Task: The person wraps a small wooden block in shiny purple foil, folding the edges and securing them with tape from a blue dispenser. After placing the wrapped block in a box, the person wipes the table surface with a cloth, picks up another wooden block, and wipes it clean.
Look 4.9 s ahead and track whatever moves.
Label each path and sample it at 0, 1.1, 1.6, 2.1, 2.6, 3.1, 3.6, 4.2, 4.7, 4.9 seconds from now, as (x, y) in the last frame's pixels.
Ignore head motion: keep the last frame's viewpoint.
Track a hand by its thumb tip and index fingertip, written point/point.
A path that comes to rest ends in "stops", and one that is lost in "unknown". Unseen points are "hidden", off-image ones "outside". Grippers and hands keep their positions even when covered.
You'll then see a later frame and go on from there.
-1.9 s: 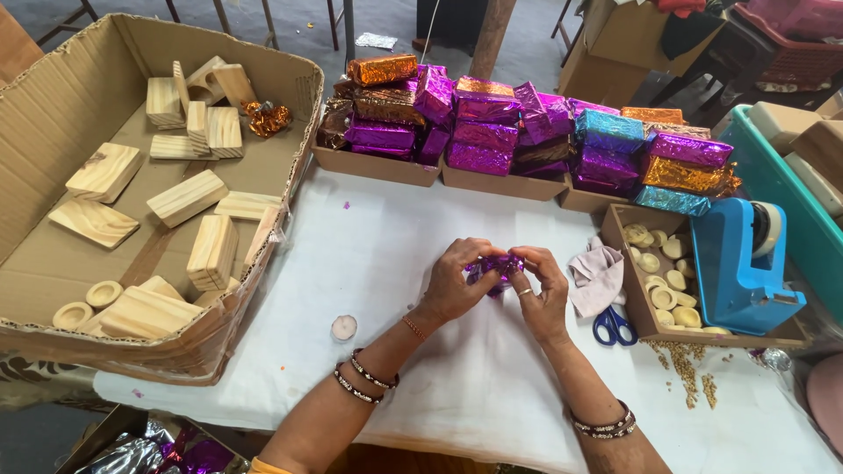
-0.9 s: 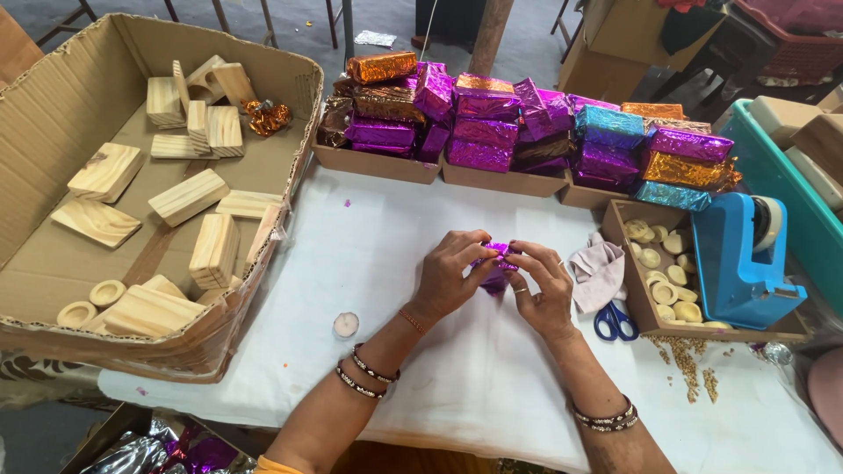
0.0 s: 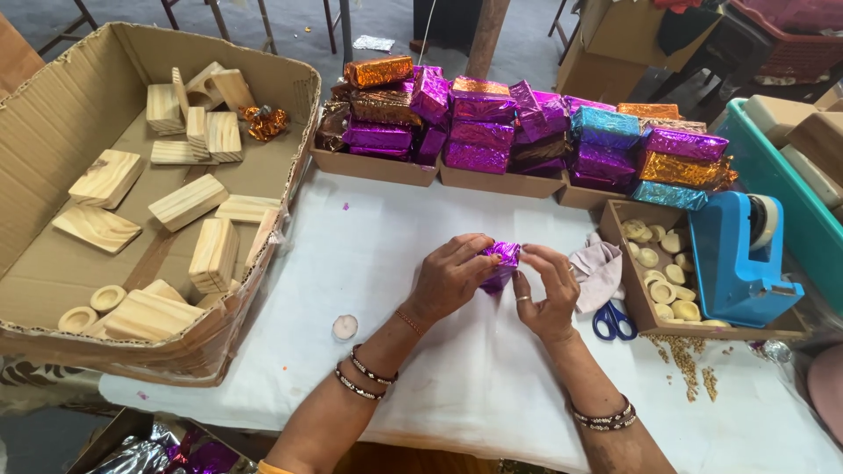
right hand: (517, 270)/(521, 255) (527, 261)/(529, 253) (517, 260)/(520, 242) (520, 264)/(518, 242) (534, 261)/(526, 238) (516, 261)/(518, 240) (589, 247)/(587, 237) (801, 289)/(806, 287) (764, 270)/(768, 276) (763, 268)/(764, 273)

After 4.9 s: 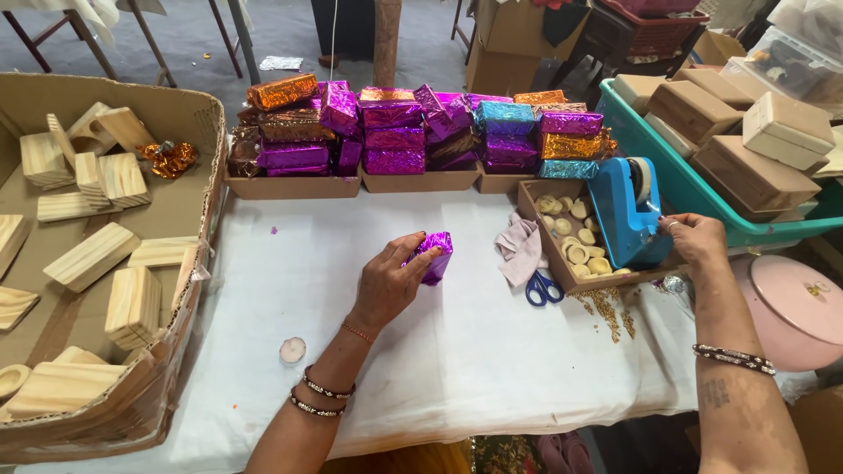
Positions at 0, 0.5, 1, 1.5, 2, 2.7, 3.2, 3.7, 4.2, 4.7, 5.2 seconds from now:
strip of clear tape: (656, 212) (657, 205) (662, 213) (654, 232) (652, 233) (655, 234) (656, 237) (657, 236) (630, 254) (461, 249) (446, 248)
right hand: (660, 218)/(662, 222) (664, 212)/(668, 218) (668, 218)/(671, 212) (665, 234)/(675, 230) (661, 235)/(667, 235) (659, 235)/(663, 238) (657, 239)/(663, 239) (657, 239)/(664, 237) (633, 249)/(636, 248) (464, 254)/(463, 249) (451, 250)/(450, 247)

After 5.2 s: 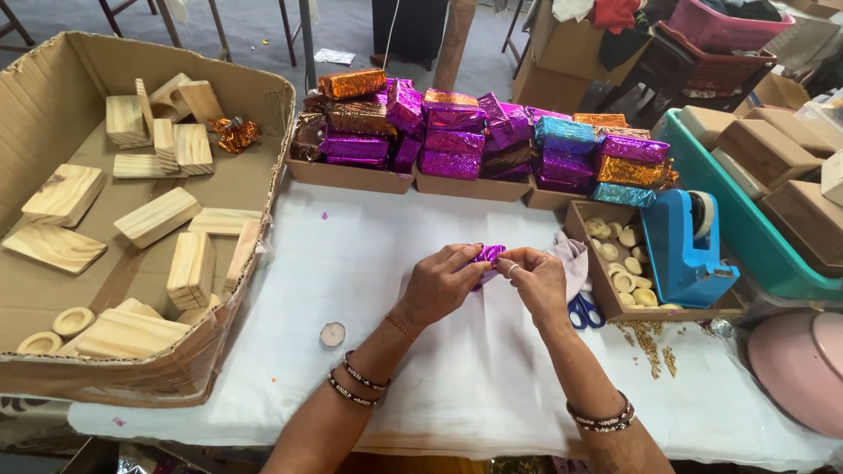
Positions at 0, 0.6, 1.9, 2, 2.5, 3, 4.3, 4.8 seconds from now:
wooden block wrapped in purple foil: (487, 263) (486, 264) (476, 265) (472, 262) (467, 268) (476, 274) (499, 265) (489, 271)
left hand: (480, 271)/(487, 261) (475, 269)/(486, 257) (478, 277)/(464, 254) (473, 271)/(459, 252) (456, 252)/(449, 239) (460, 253)/(453, 240) (490, 293)/(483, 252) (489, 283)/(484, 271)
right hand: (499, 262)/(498, 258) (495, 265)/(501, 259) (498, 267)/(495, 264) (501, 267)/(496, 265) (492, 288)/(500, 248) (483, 294)/(489, 257) (485, 282)/(499, 259) (481, 288)/(500, 257)

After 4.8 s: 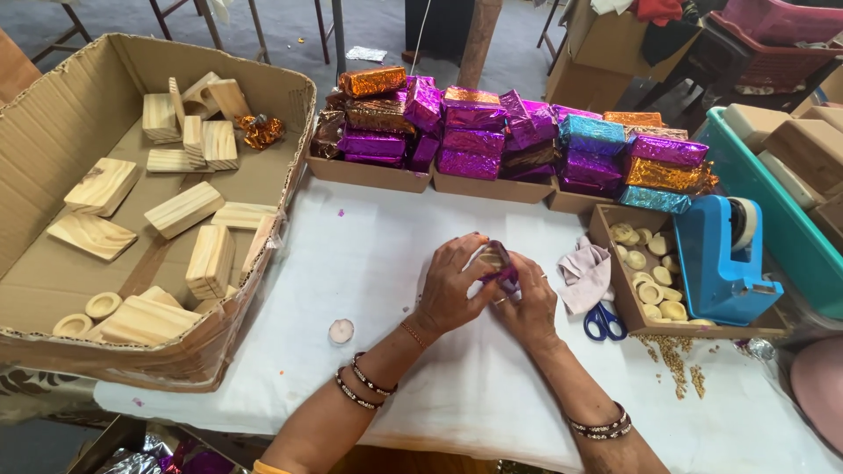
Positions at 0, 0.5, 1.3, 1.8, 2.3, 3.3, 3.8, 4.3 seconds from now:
wooden block wrapped in purple foil: (495, 267) (502, 266) (497, 268) (513, 262) (499, 269) (490, 278) stops
left hand: (494, 280)/(489, 268) (478, 264)/(474, 251) (496, 279)/(490, 274) (484, 270)/(471, 234) (491, 274)/(480, 247) (494, 277)/(488, 266) (495, 282)/(486, 243) (496, 282)/(498, 273)
right hand: (487, 285)/(507, 254) (496, 281)/(516, 252) (504, 286)/(507, 251) (498, 278)/(521, 249) (496, 282)/(511, 249) (503, 277)/(504, 265) (508, 282)/(515, 257) (506, 283)/(505, 275)

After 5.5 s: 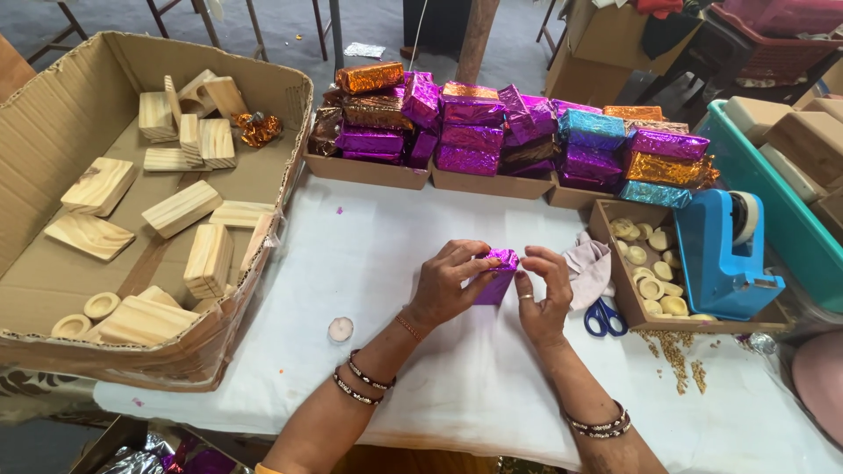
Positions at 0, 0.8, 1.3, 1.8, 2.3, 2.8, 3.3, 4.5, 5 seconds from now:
strip of clear tape: hidden hidden hidden hidden hidden hidden (750, 251) (746, 276) (760, 289)
right hand: (515, 269)/(521, 262) (511, 272)/(512, 263) (520, 272)/(528, 246) (513, 272)/(514, 263) (599, 264)/(601, 261) (766, 261)/(774, 267) (751, 255)/(754, 258) (749, 281)/(760, 284) (760, 291)/(760, 291)

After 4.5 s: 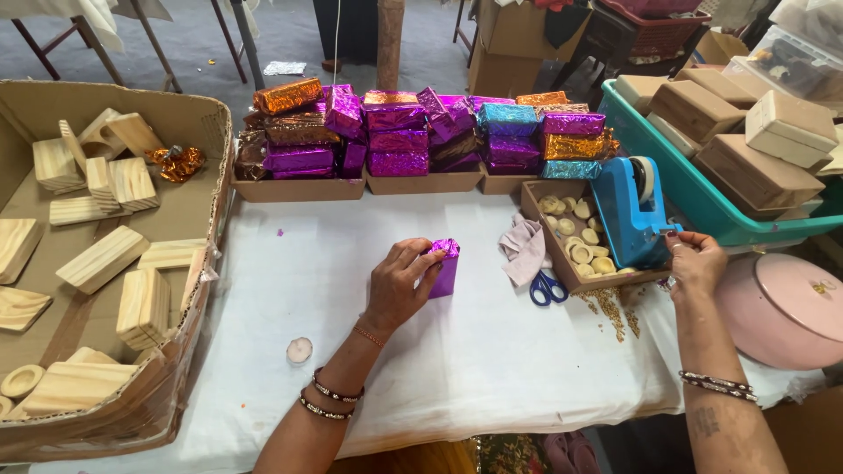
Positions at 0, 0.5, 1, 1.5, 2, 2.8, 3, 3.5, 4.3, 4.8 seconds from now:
strip of clear tape: (664, 230) (676, 239) (667, 238) (669, 238) (673, 243) (461, 256) (459, 257) (461, 260) hidden hidden
left hand: (437, 263)/(441, 254) (437, 262)/(440, 254) (437, 263)/(441, 255) (437, 262)/(440, 254) (437, 262)/(439, 253) (451, 272)/(448, 263) (450, 270)/(447, 265) (450, 273)/(446, 266) (455, 274)/(447, 258) (444, 273)/(430, 232)
right hand: (667, 234)/(676, 235) (677, 241)/(677, 241) (669, 239)/(670, 241) (669, 241)/(670, 243) (672, 244)/(673, 248) (470, 259)/(467, 265) (466, 257)/(465, 264) (466, 260)/(471, 271) (489, 254)/(486, 257) (462, 247)/(456, 245)

